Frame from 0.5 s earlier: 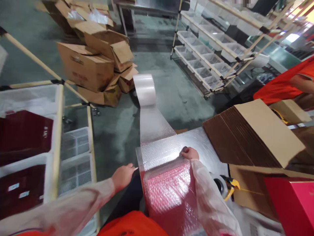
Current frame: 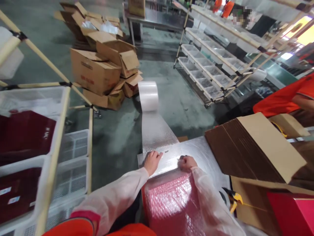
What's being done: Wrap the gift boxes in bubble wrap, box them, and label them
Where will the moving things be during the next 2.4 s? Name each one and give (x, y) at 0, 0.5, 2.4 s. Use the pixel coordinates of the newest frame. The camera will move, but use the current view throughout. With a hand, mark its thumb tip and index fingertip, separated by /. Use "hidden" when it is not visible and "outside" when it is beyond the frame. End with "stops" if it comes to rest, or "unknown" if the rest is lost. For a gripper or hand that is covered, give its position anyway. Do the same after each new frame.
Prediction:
red gift box: (173, 206) (173, 206) outside
right hand: (181, 165)/(184, 164) (191, 182)/(190, 180) outside

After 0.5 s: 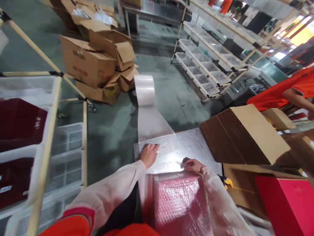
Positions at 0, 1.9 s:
red gift box: (179, 205) outside
right hand: (186, 169)/(185, 168) outside

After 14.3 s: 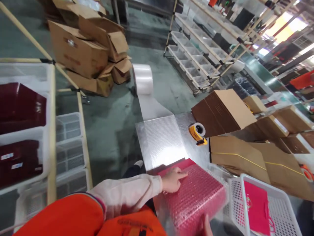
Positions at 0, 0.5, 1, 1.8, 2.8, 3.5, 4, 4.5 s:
red gift box: (192, 195) (175, 161) (171, 156) (172, 154) (172, 148) stops
small pink utility knife: hidden (208, 177) (208, 177) hidden (163, 125) (168, 102) stops

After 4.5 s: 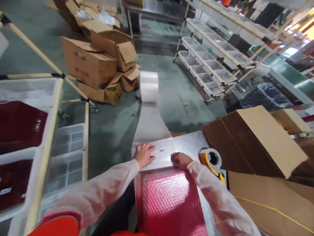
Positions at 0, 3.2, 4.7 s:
red gift box: (172, 205) outside outside
right hand: (175, 166)/(174, 164) outside outside

